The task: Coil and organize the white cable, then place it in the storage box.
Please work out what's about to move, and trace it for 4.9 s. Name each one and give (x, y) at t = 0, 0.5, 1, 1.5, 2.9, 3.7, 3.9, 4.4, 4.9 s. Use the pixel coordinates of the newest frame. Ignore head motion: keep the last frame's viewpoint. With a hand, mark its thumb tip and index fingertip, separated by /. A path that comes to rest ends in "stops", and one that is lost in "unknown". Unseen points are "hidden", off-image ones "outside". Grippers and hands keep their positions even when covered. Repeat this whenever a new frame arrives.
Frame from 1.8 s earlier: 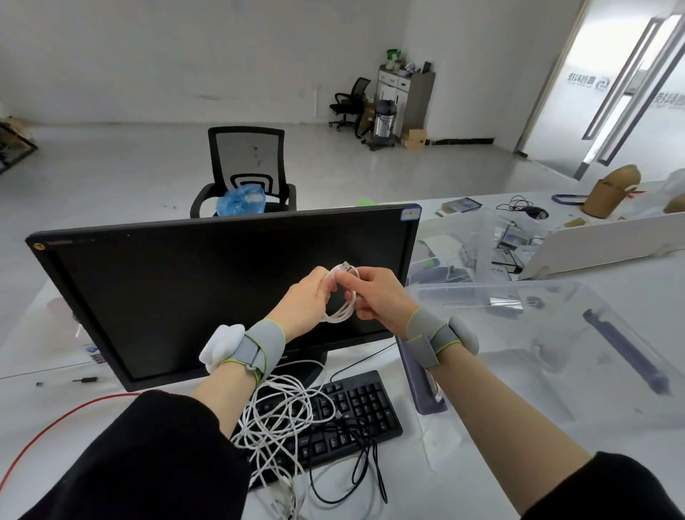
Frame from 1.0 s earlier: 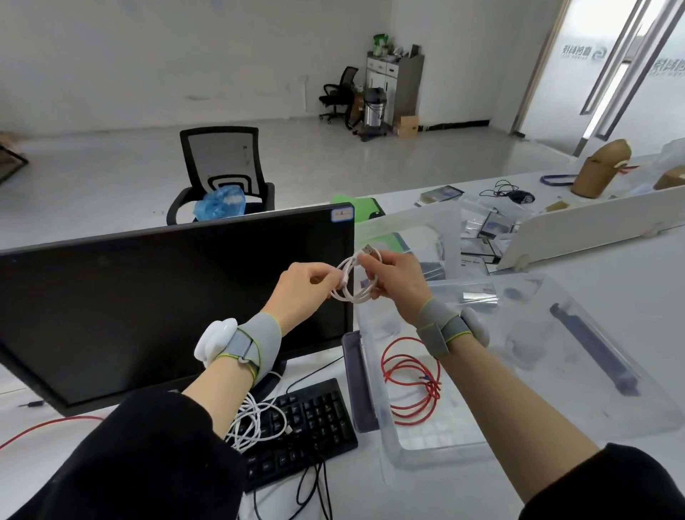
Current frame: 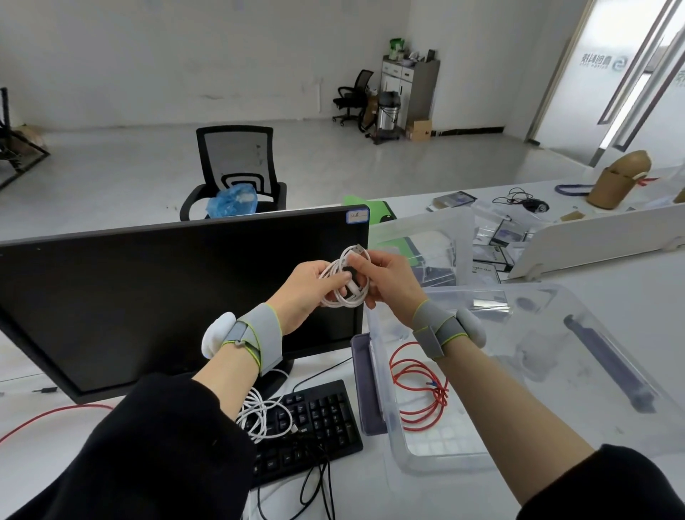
small coiled white cable: (345, 279) (341, 279) (341, 282) (338, 288) (324, 281) (314, 273) stops
left hand: (351, 274)/(350, 278) (337, 281)/(343, 283) (334, 275)/(340, 283) (326, 270)/(335, 268) (325, 266)/(327, 264) (321, 272)/(319, 263) (310, 278)/(319, 263) (317, 269)/(323, 261) (302, 276)/(309, 263)
right hand: (348, 255)/(343, 265) (340, 260)/(340, 276) (340, 262)/(343, 274) (342, 266)/(342, 274) (347, 266)/(351, 270) (348, 265)/(352, 266) (346, 264)/(348, 266) (337, 273)/(341, 269) (349, 265)/(343, 263)

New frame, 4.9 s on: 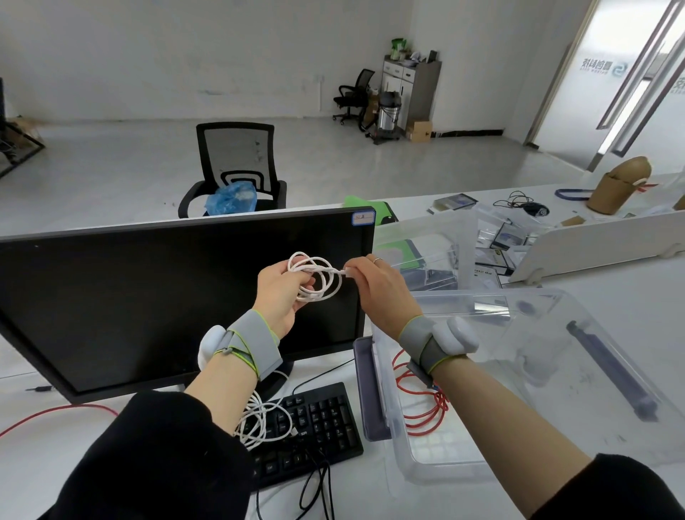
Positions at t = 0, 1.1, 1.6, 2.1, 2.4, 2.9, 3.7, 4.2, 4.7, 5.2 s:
small coiled white cable: (316, 277) (328, 275) (349, 266) (340, 275) (343, 278) (369, 278) (473, 369) (456, 374) stops
left hand: (307, 278)/(314, 265) (326, 274)/(325, 258) (342, 245)/(352, 264) (335, 270)/(339, 270) (337, 272)/(338, 272) (363, 278)/(365, 279) (432, 303)/(434, 286) (425, 316)/(427, 285) (415, 310)/(422, 296) (260, 375)/(272, 368)
right hand: (355, 268)/(349, 266) (343, 269)/(330, 281) (361, 259)/(351, 284) (355, 265)/(346, 283) (351, 258)/(351, 285) (380, 280)/(381, 290) (481, 366)/(485, 374) (458, 368)/(467, 374) (458, 342)/(459, 355) (314, 320)/(313, 321)

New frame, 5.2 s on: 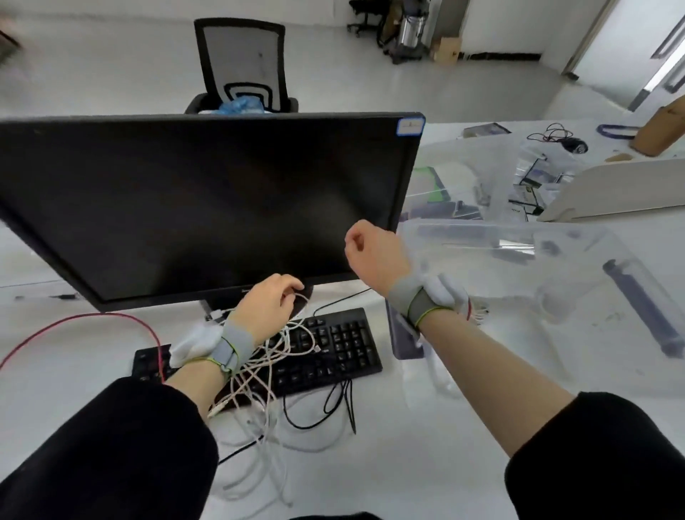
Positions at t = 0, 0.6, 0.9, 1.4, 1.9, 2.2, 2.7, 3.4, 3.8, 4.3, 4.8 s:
long white cable: (262, 365) (258, 346) (258, 336) (254, 302) (251, 302) (236, 274) (244, 200) (230, 129) (268, 182) (244, 110) (237, 108)
left hand: (290, 293)/(302, 287) (254, 348)/(256, 333) (257, 342)/(268, 341) (249, 354)/(249, 359) (256, 267)/(261, 274) (242, 182)/(256, 187) (241, 224)/(240, 213) (149, 140)/(175, 128) (266, 192)/(275, 167) (178, 148)/(147, 91) (136, 114)/(161, 111)
right hand: (351, 240)/(348, 241) (296, 337)/(294, 346) (281, 323)/(278, 336) (306, 246)/(301, 254) (287, 279)/(284, 300) (251, 291)/(240, 298) (295, 185)/(276, 203) (301, 180)/(316, 204) (299, 169)/(286, 182) (327, 167)/(310, 172) (320, 190)/(319, 205)

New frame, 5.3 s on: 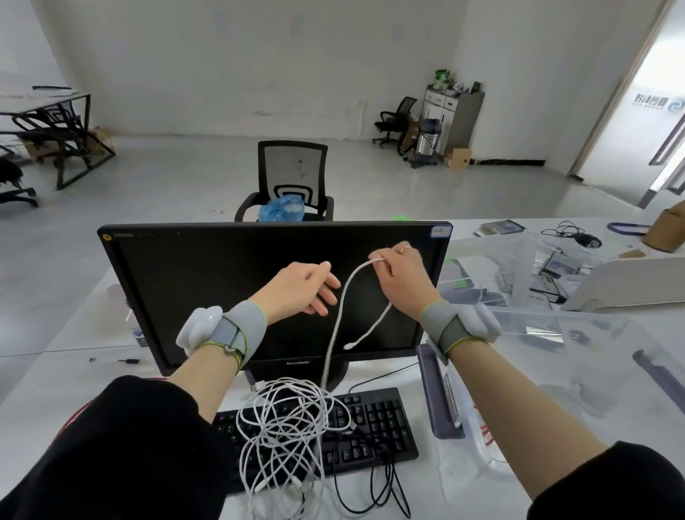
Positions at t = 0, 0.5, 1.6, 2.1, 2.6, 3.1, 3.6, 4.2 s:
long white cable: (347, 284) (342, 263) (339, 267) (320, 294) (314, 265) (331, 298) (299, 250) (330, 285)
left hand: (329, 263)/(340, 281) (337, 311)/(344, 322) (322, 242)/(351, 273) (314, 296)/(314, 269) (292, 221)/(325, 222) (321, 288)/(327, 316) (281, 205)/(304, 196) (314, 238)/(347, 277)
right hand: (377, 255)/(370, 257) (369, 249)/(353, 245) (360, 260)/(352, 266) (336, 289)/(334, 297) (338, 294)/(331, 301) (348, 283)/(349, 285) (326, 291)/(325, 316) (354, 257)/(349, 266)

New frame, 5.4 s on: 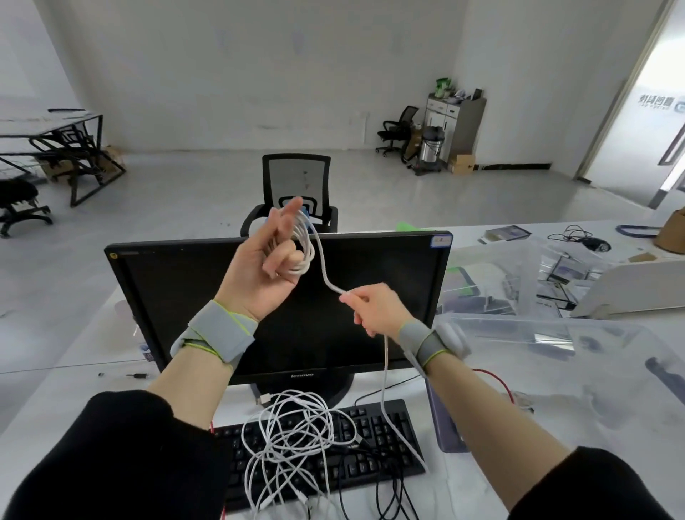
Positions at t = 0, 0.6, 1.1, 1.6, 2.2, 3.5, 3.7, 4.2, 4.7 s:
long white cable: (296, 244) (293, 284) (307, 276) (294, 321) (269, 276) (312, 304) (299, 281) (284, 296) (290, 296)
left hand: (282, 212)/(303, 205) (315, 285)/(314, 272) (301, 244)/(333, 243) (306, 306)/(317, 345) (292, 271)/(292, 257) (317, 266)/(350, 286) (308, 251)/(326, 251) (270, 259)/(300, 271) (280, 272)/(283, 284)
right hand: (343, 295)/(342, 308) (330, 257)/(329, 262) (338, 282)/(331, 298) (332, 297)/(331, 297) (310, 314)/(315, 336) (352, 280)/(349, 282) (324, 321)/(329, 341) (328, 288)/(315, 301) (334, 273)/(321, 278)

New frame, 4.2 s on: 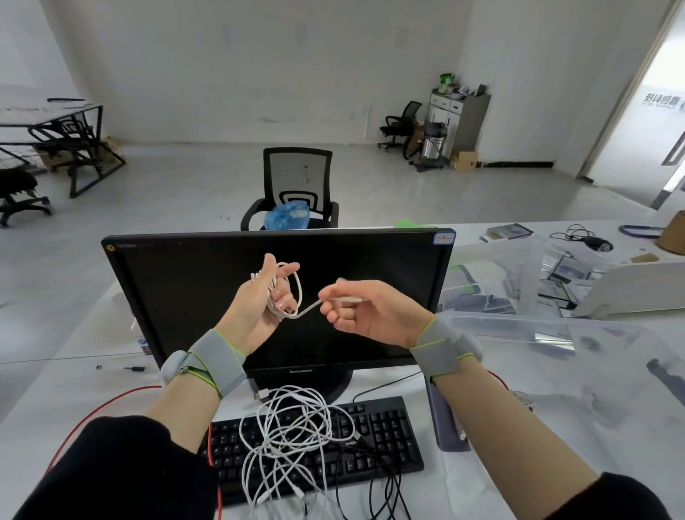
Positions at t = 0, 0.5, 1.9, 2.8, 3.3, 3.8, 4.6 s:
long white cable: (284, 292) (289, 292) (302, 302) (319, 308) (346, 296) (320, 335) (322, 322)
left hand: (270, 254)/(300, 267) (280, 267)/(283, 279) (294, 275)/(305, 290) (317, 313)/(339, 308) (326, 298)/(330, 295) (320, 270)/(329, 269) (328, 311)/(334, 309)
right hand: (329, 284)/(315, 297) (335, 268)/(321, 274) (301, 318)/(303, 297) (321, 309)/(327, 322) (356, 295)/(354, 302) (333, 326)/(328, 323) (331, 307)/(330, 316)

